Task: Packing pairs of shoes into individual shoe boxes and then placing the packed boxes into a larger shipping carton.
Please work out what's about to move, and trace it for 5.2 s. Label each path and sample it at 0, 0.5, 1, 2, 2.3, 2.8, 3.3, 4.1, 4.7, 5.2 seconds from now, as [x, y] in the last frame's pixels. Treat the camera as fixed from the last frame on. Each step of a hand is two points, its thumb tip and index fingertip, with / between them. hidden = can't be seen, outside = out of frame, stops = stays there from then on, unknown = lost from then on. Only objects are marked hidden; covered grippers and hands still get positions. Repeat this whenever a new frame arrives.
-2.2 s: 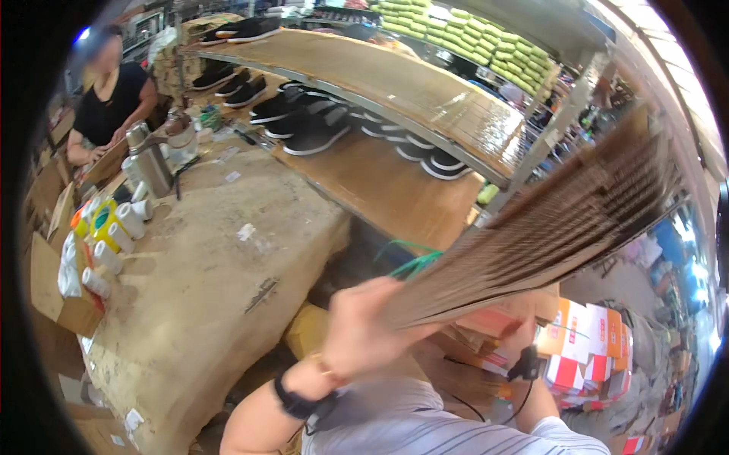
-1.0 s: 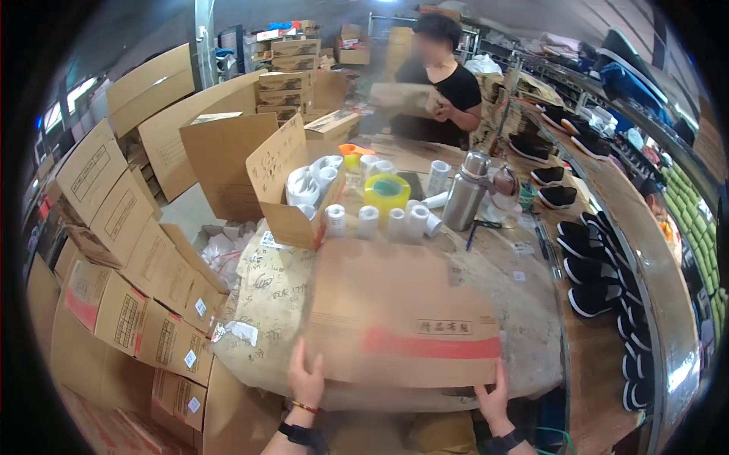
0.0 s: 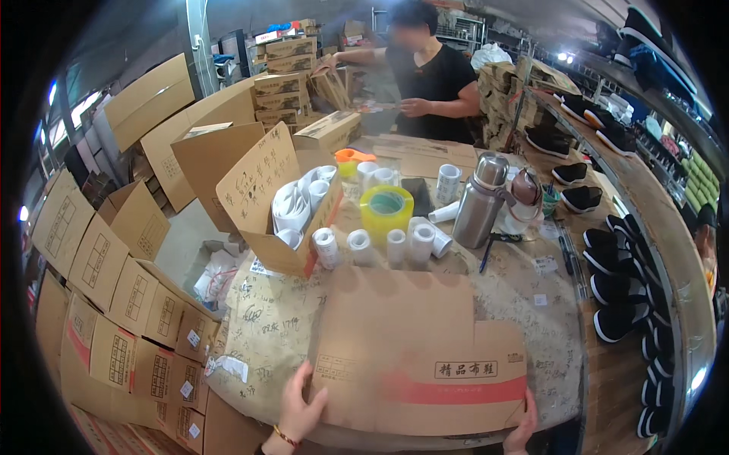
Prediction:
stack of flat shoe box blanks: [416, 355] [411, 357] [413, 360] [415, 360] [415, 368] outside stops
red-striped cardboard shoe box: hidden hidden hidden [413, 366] [411, 370] [400, 380] [424, 361] [421, 382] [414, 355] [420, 335]
pair of black slip-on shoes: [621, 305] [621, 305] [621, 305] [621, 305] [621, 305] [621, 305] [621, 305] [621, 305] [608, 305] [565, 308]
left hand: [320, 389]/[302, 362] [322, 255]/[333, 228] [350, 253]/[357, 239] [322, 396]/[307, 371] [310, 394]/[305, 368] [293, 393]/[273, 351] [347, 321]/[351, 293] [349, 363]/[348, 315] [358, 369]/[359, 330] [367, 366]/[365, 331]
right hand: [529, 407]/[526, 389] [540, 405]/[533, 390] [538, 409]/[532, 394] [484, 422]/[523, 385] [480, 426]/[511, 389] [522, 425]/[531, 403] [436, 345]/[432, 336] [488, 356]/[507, 315] [617, 287]/[622, 295] [566, 296]/[573, 300]

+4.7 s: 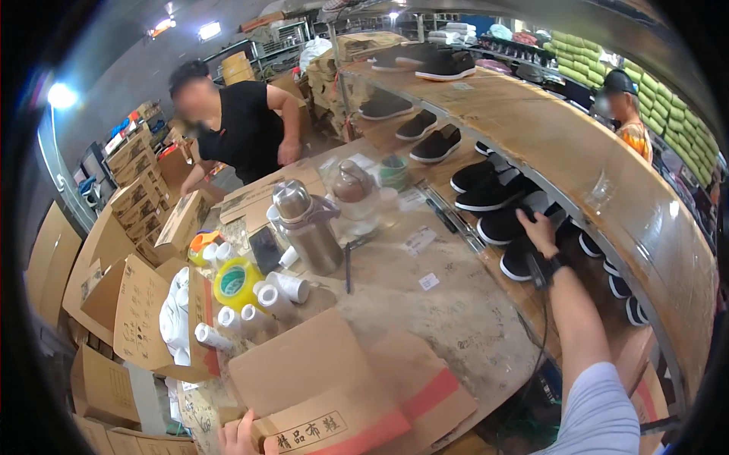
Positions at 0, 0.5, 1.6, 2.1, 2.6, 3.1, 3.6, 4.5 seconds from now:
red-striped cardboard shoe box: [313, 409] [311, 390] [315, 408] [319, 421] [301, 451] [301, 451] [319, 421] [312, 425]
pair of black slip-on shoes: [513, 239] [443, 290] [435, 320] stops
pair of black slip-on shoes: [487, 185] [487, 185] [467, 223] [501, 364] [397, 414] [302, 430] hidden hidden
left hand: [276, 441]/[254, 414] [278, 438]/[260, 411] [282, 438]/[263, 415] outside/[322, 449] outside/[276, 453] [240, 445]/[233, 442] [255, 439]/[231, 428] outside/[278, 414]
right hand: [515, 214]/[527, 216] [449, 266]/[462, 263] [481, 199]/[467, 204] [488, 365]/[443, 364] [465, 403]/[427, 403] [360, 381]/[357, 378] [374, 334]/[374, 306] [347, 414]/[322, 382]

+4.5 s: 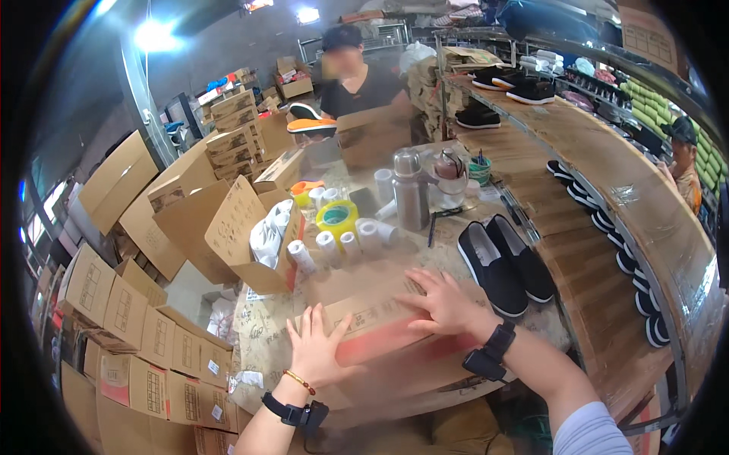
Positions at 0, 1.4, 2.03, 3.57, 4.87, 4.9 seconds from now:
red-striped cardboard shoe box: [382, 324] [377, 324] [390, 342] outside hidden hidden
left hand: [362, 371]/[350, 317] [367, 367]/[349, 317] [346, 374]/[303, 344] outside [291, 395]/[268, 367] [289, 394]/[270, 370]
right hand: [410, 328]/[399, 295] [406, 328]/[399, 287] [484, 328]/[473, 295] [360, 441]/[336, 413] [452, 391]/[464, 349] [450, 393]/[456, 357]

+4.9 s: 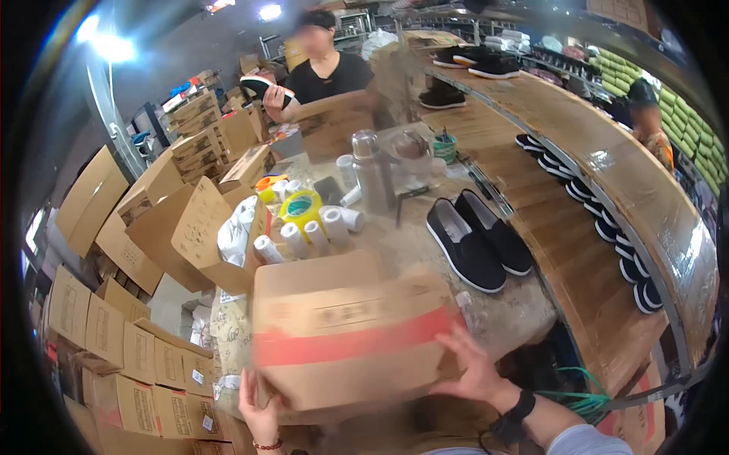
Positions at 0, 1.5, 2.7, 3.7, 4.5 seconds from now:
red-striped cardboard shoe box: [353, 336] [370, 317] [341, 312] [366, 317] [374, 334]
pair of black slip-on shoes: [478, 239] [478, 239] [451, 266] [380, 336] hidden
left hand: [274, 392]/[252, 369] [295, 320]/[278, 287] [367, 328]/[354, 292] [300, 330]/[293, 319] [346, 356]/[313, 326]
right hand: [436, 377]/[439, 338] [435, 255]/[443, 222] [485, 299]/[469, 281] [441, 245]/[441, 221] [483, 255]/[463, 245]

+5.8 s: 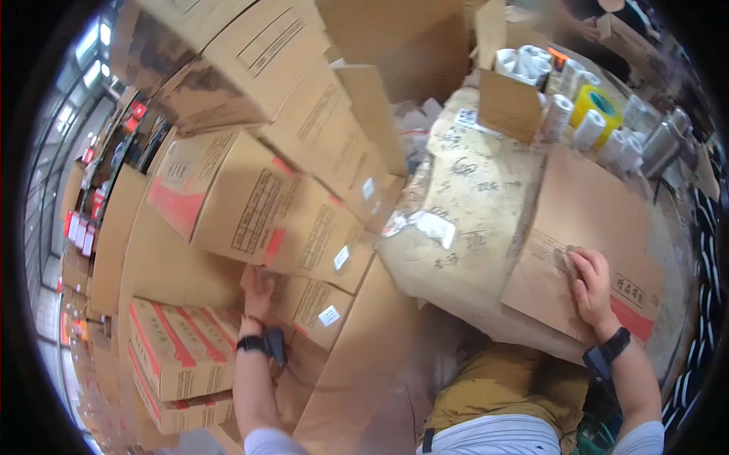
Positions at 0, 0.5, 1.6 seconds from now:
brown shoe box with black print: [632, 48] [632, 48] [709, 216]
left hand: [261, 286]/[246, 270] [508, 308]/[499, 263] [543, 306]/[538, 271]
right hand: [574, 280]/[573, 256] [617, 307]/[633, 284] unknown

